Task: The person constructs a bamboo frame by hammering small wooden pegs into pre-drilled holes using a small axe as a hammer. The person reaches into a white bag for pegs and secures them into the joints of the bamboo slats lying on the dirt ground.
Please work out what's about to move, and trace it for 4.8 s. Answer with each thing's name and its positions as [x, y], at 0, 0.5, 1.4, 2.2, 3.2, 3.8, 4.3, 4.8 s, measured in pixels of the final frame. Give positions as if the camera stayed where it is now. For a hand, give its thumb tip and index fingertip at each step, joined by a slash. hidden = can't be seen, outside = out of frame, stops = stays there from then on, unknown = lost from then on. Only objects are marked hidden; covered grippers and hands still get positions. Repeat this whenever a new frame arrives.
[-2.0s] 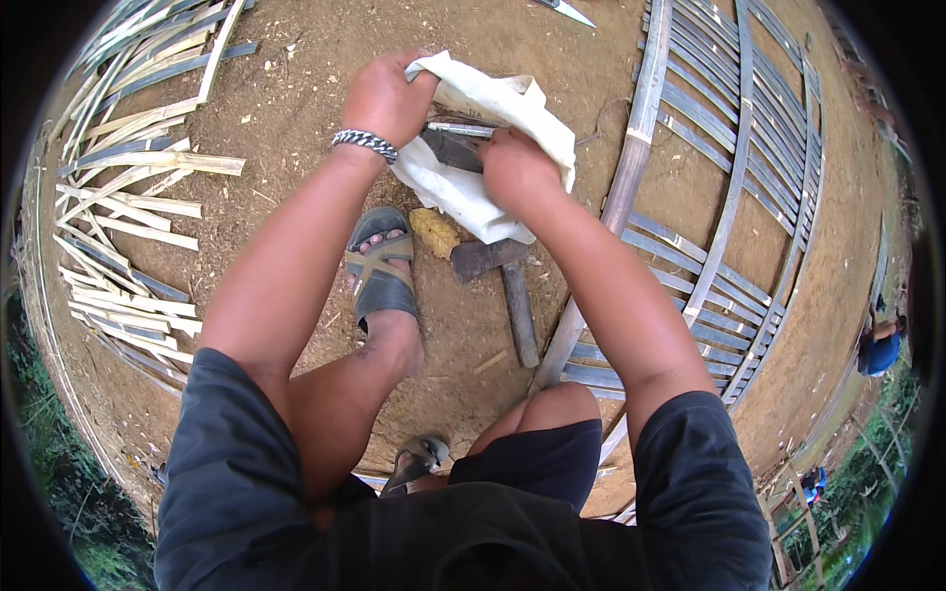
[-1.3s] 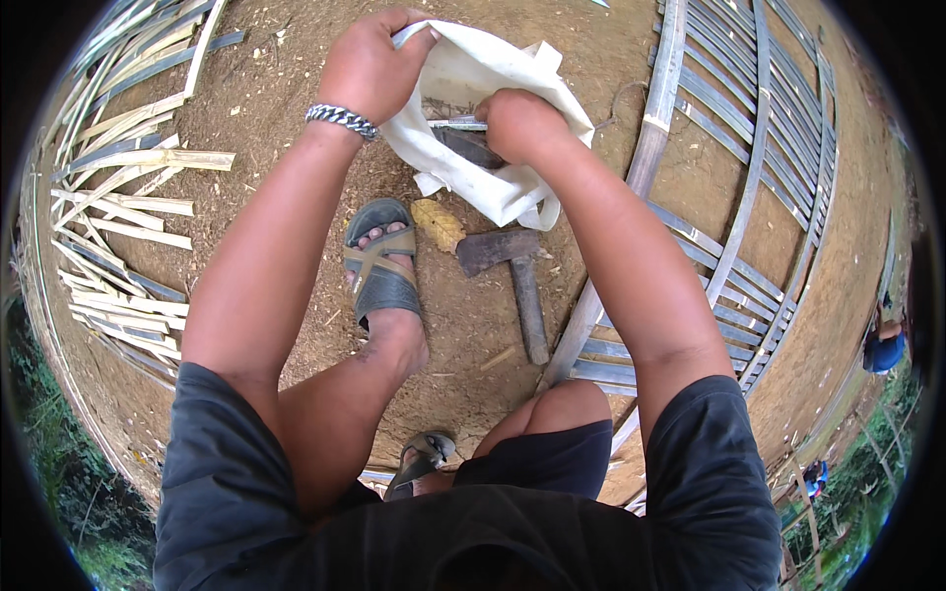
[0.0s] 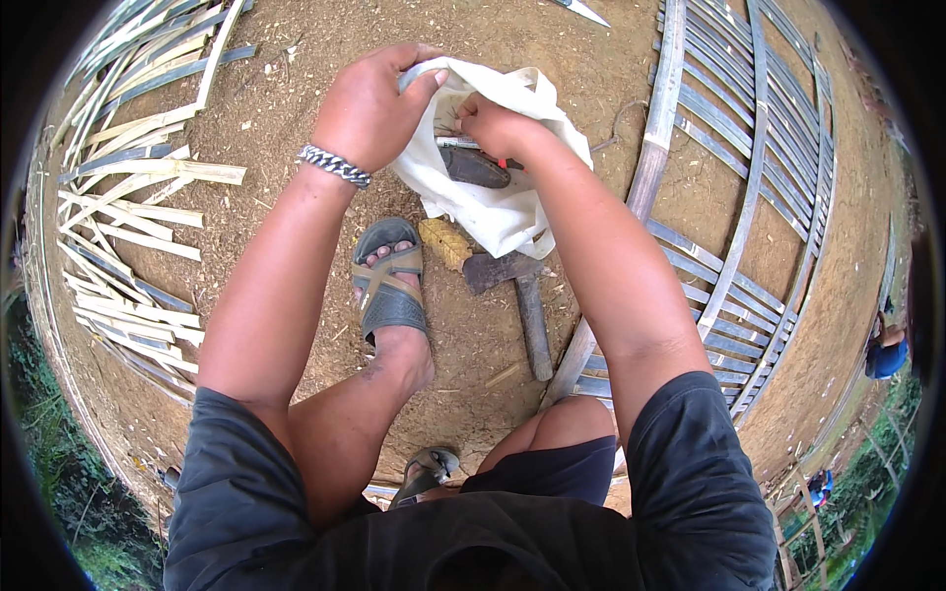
small wooden-handled axe: [522, 297] [522, 297] [522, 297] [515, 279] [649, 408] [655, 371] [661, 345] [648, 319]
small thin peg: hidden [476, 128] [537, 389] [473, 317] [620, 246] stops
left hand: [443, 72]/[434, 55] [446, 78]/[440, 56] [520, 408]/[519, 402] [479, 325]/[480, 311] [617, 244]/[619, 240] stops
right hand: [460, 127]/[468, 124] [468, 121]/[465, 121] [536, 402]/[545, 383] [510, 317]/[527, 291] [629, 433]/[643, 401] [631, 400]/[646, 367] [634, 374]/[647, 341] [624, 340]/[633, 319]

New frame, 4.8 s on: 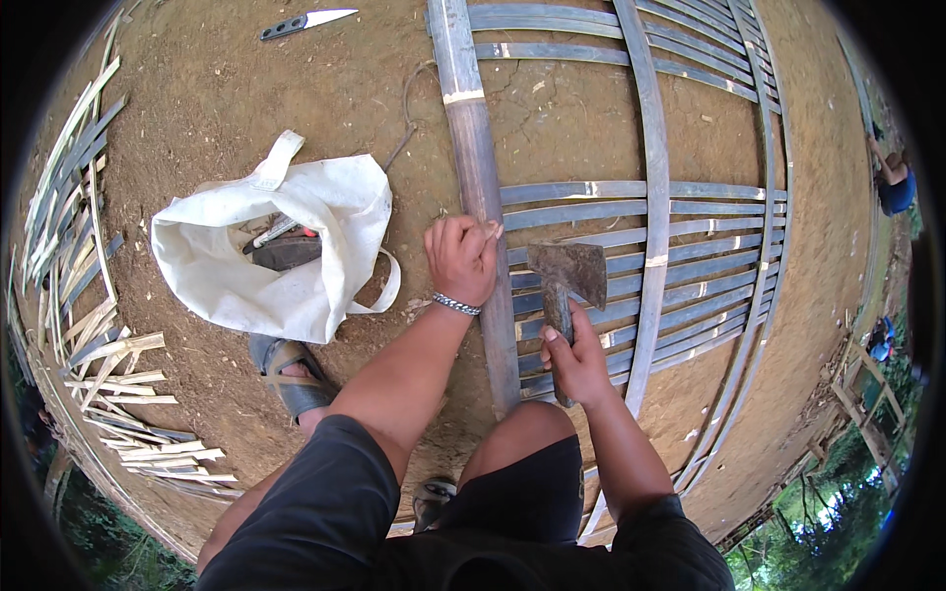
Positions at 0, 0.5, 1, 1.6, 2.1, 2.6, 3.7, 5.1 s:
small wooden-handled axe: [560, 300] [542, 290] [536, 280] [532, 273] [558, 290] [521, 276] [525, 263] [665, 301]
left hand: [495, 231]/[492, 229] [495, 230]/[492, 228] [490, 233]/[492, 229] [491, 233]/[490, 231] [492, 242]/[485, 228] [487, 283]/[469, 256] [486, 283]/[461, 250] [265, 200]/[267, 188]
right hand: [545, 332]/[553, 300] [526, 324]/[539, 297] [521, 314]/[534, 282] [520, 311]/[529, 284] [525, 318]/[536, 289] [511, 313]/[521, 291] [511, 297]/[526, 272] [643, 308]/[664, 307]

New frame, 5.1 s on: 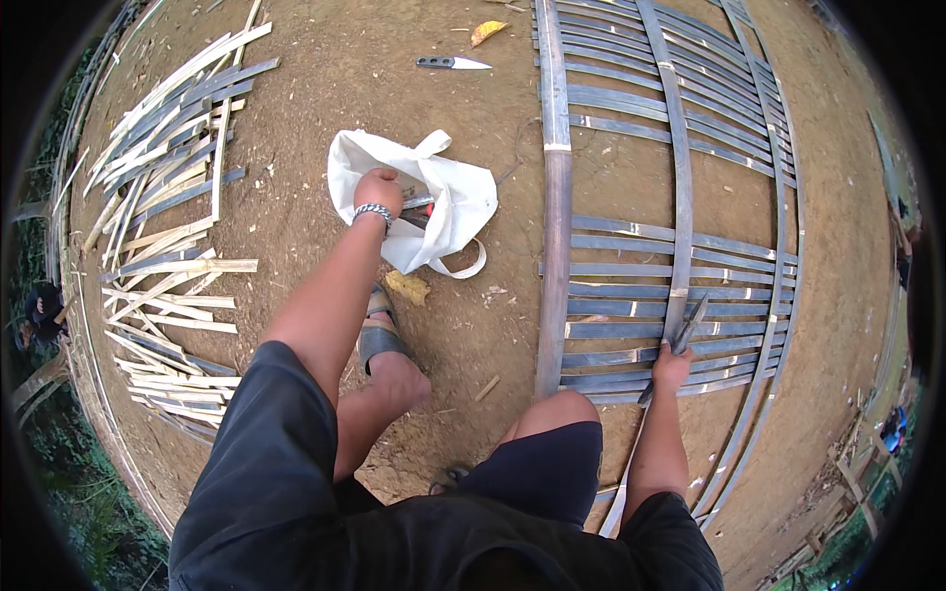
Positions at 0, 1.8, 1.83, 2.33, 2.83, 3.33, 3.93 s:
small wooden-handled axe: [683, 334] [693, 361] [693, 359] [681, 363] [580, 325] [587, 327] [591, 356]
small thin peg: hidden [521, 271] [520, 270] [528, 256] [532, 263] [580, 287] hidden
left hand: [392, 185]/[393, 178] [523, 268]/[518, 274] [522, 269]/[518, 274] [529, 252]/[524, 255] [533, 260]/[530, 263] [578, 288]/[576, 286] [579, 307]/[580, 302]
right hand: [664, 341]/[683, 345] [676, 349]/[677, 350] [677, 349]/[678, 350] [662, 349]/[665, 350] [547, 344]/[576, 347] [547, 344]/[578, 352] [554, 363]/[581, 371]

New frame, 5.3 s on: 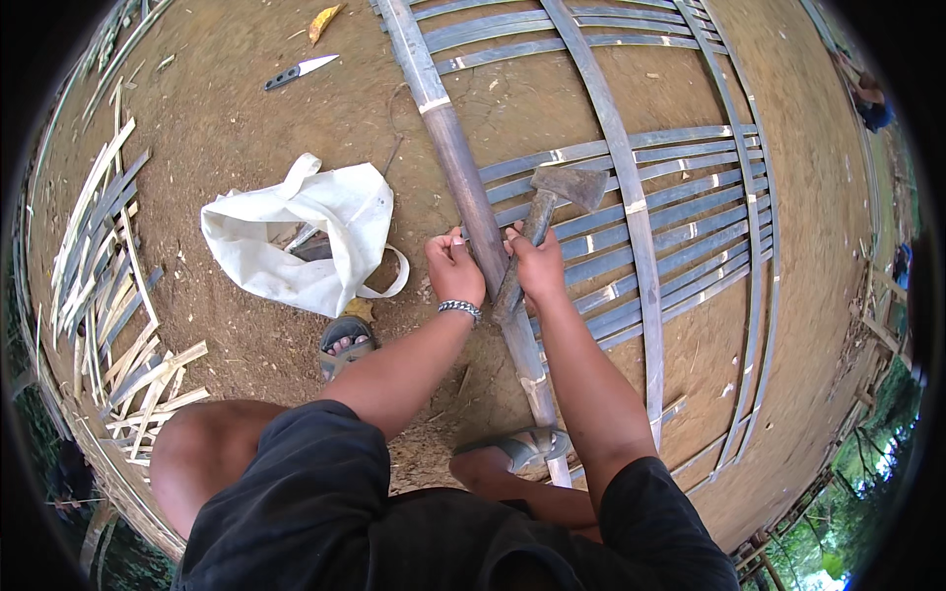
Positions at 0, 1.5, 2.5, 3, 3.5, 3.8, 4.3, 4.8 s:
small wooden-handled axe: [542, 217] [519, 259] [544, 296] [526, 294] [516, 287] [518, 271] [520, 269] [515, 263]
small thin peg: [461, 236] [456, 234] [478, 224] [480, 225] [484, 227] [483, 227] [487, 227] hidden
left hand: [454, 237]/[453, 240] [452, 231]/[452, 237] [477, 222]/[474, 220] [478, 225]/[476, 224] [482, 229]/[478, 229] [480, 230]/[475, 230] [482, 231]/[477, 229] [468, 137]/[457, 106]
right hand: [508, 234]/[517, 225] [497, 249]/[492, 253] [507, 314]/[513, 307] [491, 323]/[498, 315] [487, 314]/[498, 304] [494, 302]/[511, 278] [498, 295]/[516, 267] [500, 294]/[518, 266]

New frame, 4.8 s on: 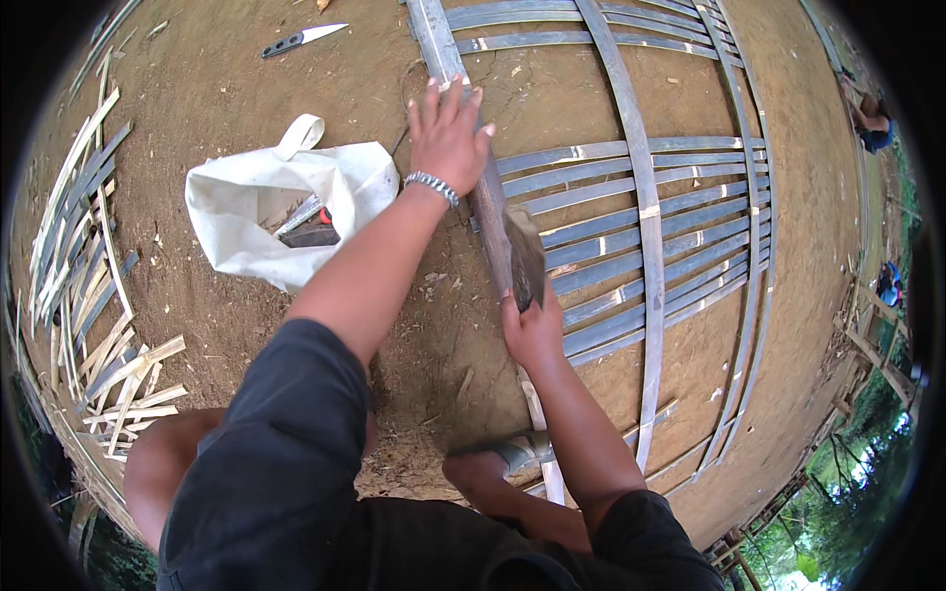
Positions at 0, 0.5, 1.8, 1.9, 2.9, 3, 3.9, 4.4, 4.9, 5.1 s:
small wooden-handled axe: [525, 263] [517, 264] [516, 270] [538, 310] [608, 350] [616, 371] [594, 389] [586, 413] [592, 419] [591, 395]
right hand: [508, 296]/[527, 266] [515, 298]/[528, 275] [480, 302]/[498, 289] [482, 310]/[499, 293] [602, 375]/[613, 356] [608, 400]/[619, 380] [592, 422]/[603, 404] [585, 455]/[591, 431] [582, 456]/[597, 441] [590, 431]/[602, 413]

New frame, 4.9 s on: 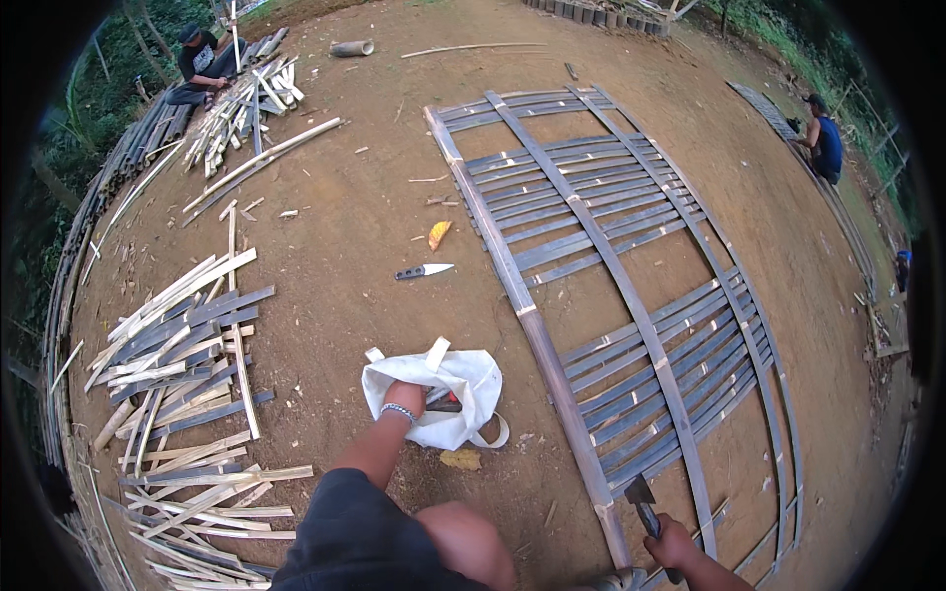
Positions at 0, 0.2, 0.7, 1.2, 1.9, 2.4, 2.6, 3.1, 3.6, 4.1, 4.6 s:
small wooden-handled axe: [647, 513] [642, 496] [607, 455] [588, 440] [582, 442] [581, 436] [580, 435] [576, 436] [577, 436] [583, 442] [583, 446]
small thin peg: hidden hidden [464, 445] [529, 430] [541, 424] stops
left hand: [421, 388]/[420, 376] [404, 406]/[408, 405] [464, 446]/[468, 439] [527, 432]/[529, 429] [541, 422]/[541, 421] stops
right hand: [646, 541]/[656, 529] [647, 520]/[654, 507] [593, 467]/[595, 468] [574, 436]/[569, 439] [572, 436]/[565, 434] [574, 433]/[566, 431] [571, 431]/[564, 429] [568, 430]/[560, 428] [567, 434]/[561, 432] [571, 440]/[567, 440] [571, 448]/[568, 447]

